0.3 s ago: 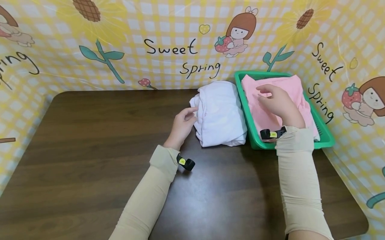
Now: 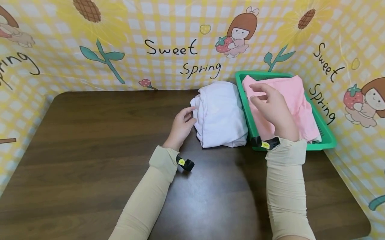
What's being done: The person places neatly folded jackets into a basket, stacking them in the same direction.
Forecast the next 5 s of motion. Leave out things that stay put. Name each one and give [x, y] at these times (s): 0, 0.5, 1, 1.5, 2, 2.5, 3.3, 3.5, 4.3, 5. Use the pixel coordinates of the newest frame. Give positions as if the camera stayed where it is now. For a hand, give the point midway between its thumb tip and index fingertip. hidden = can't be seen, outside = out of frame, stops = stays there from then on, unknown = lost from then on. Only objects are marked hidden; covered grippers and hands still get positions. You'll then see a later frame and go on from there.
folded white jacket: [221, 115] [221, 115] [221, 115] [216, 113] [205, 114] [201, 115] [194, 117] [193, 117] [196, 111] [199, 106]
left hand: [189, 113] [189, 113] [189, 114] [188, 115] [180, 113] [176, 112] [171, 114] [170, 113] [171, 108] [175, 104]
right hand: [244, 91] [224, 99] [219, 107] [218, 111] [209, 113] [207, 112] [201, 113] [200, 112] [204, 106] [209, 102]

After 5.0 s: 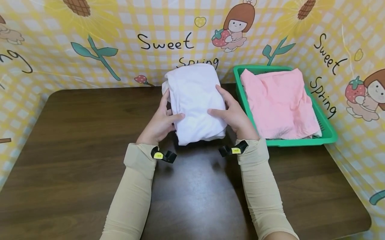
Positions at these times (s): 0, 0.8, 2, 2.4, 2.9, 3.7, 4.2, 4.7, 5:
folded white jacket: [196, 103] [202, 99] [239, 85] [256, 84] [276, 86] [305, 89] [285, 95] [280, 99] [277, 99]
left hand: [171, 101] [173, 99] [209, 93] [224, 93] [243, 96] [268, 97] [253, 97] [250, 101] [248, 102]
right hand: [206, 98] [214, 94] [257, 84] [273, 85] [294, 91] [326, 97] [303, 94] [295, 98] [272, 92]

